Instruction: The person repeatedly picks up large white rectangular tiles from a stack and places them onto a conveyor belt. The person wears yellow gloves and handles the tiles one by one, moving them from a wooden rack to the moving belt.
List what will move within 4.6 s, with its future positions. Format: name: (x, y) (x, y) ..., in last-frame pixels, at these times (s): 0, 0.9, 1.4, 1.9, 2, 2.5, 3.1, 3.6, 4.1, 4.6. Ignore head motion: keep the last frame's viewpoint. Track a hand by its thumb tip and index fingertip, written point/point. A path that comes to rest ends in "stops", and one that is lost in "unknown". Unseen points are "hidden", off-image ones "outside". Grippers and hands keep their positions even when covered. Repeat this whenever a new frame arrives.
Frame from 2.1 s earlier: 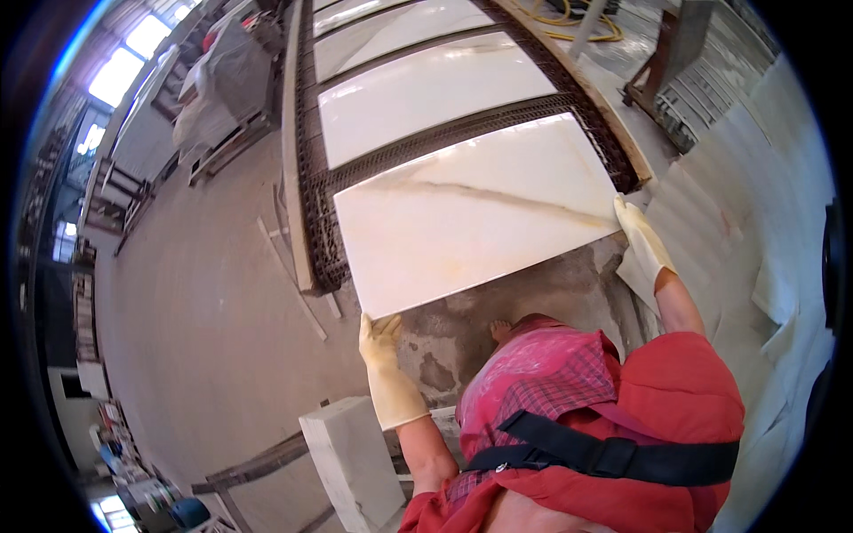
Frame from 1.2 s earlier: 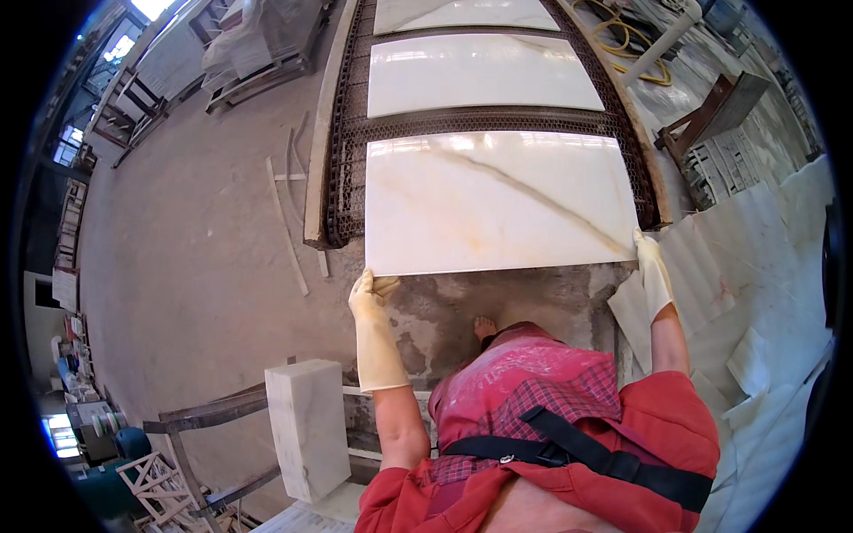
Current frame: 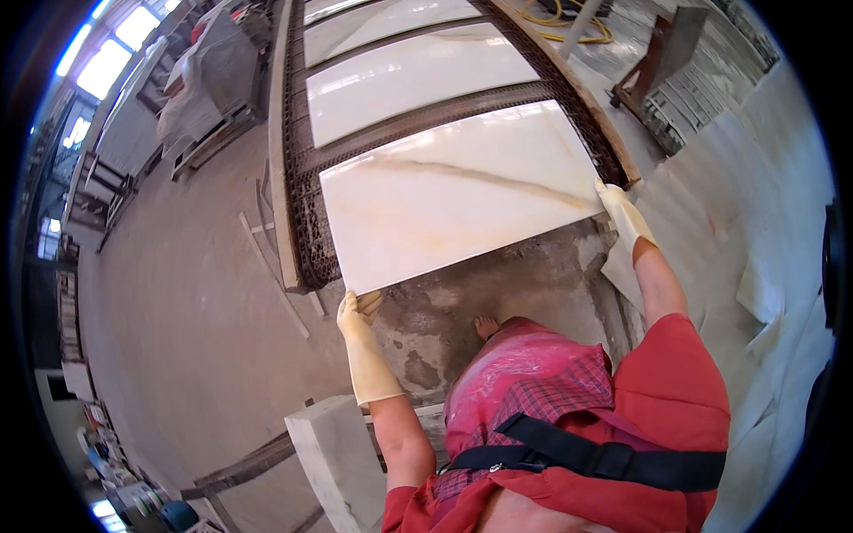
white marble tile with diagonal brown vein: (461, 191) (447, 130) stops
white marble tile with faint wavy veins: hidden (355, 458) (355, 458) (355, 458) (355, 458) (358, 458) (381, 448) (424, 435) (463, 409) (467, 369)
left hand: (348, 288)/(361, 283) (413, 400)/(419, 391) (428, 479)/(432, 473) (363, 519)/(373, 523) (358, 522)/(368, 527) (355, 522)/(368, 522) (375, 525)/(377, 523) (419, 519)/(419, 517) (416, 496)/(415, 498) (384, 463)/(382, 467)
right hand: (598, 178)/(602, 190) (502, 270)/(508, 275) (411, 367)/(421, 365) (403, 408)/(411, 406) (399, 411)/(408, 408) (394, 402)/(403, 397) (338, 412)/(334, 403) (368, 385)/(376, 385) (460, 334)/(470, 337) (515, 266)/(516, 280)

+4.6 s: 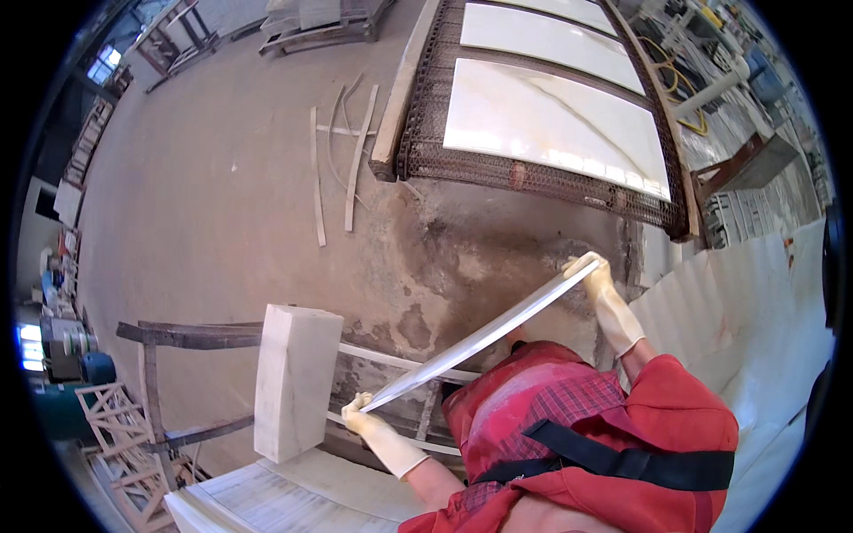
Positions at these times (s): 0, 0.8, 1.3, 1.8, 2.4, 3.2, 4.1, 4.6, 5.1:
white marble tile with faint wavy veins: (482, 338) (485, 331) (533, 271) (543, 219) (544, 221) (533, 221) (534, 209) (535, 229) (533, 226)
left hand: (360, 400)/(356, 403) (339, 358)/(336, 358) (383, 272)/(379, 271) (421, 154)/(420, 161) (440, 125)/(434, 149) (425, 208)/(418, 223) (426, 207)/(419, 231) (426, 220)/(417, 247) (421, 217)/(410, 244)
right hand: (577, 256)/(576, 268) (598, 276)/(601, 280) (653, 230)/(654, 233) (673, 214)/(672, 204) (669, 198)/(668, 183) (656, 168)/(657, 174) (662, 233)/(648, 243) (659, 259)/(649, 272) (660, 256)/(649, 271)

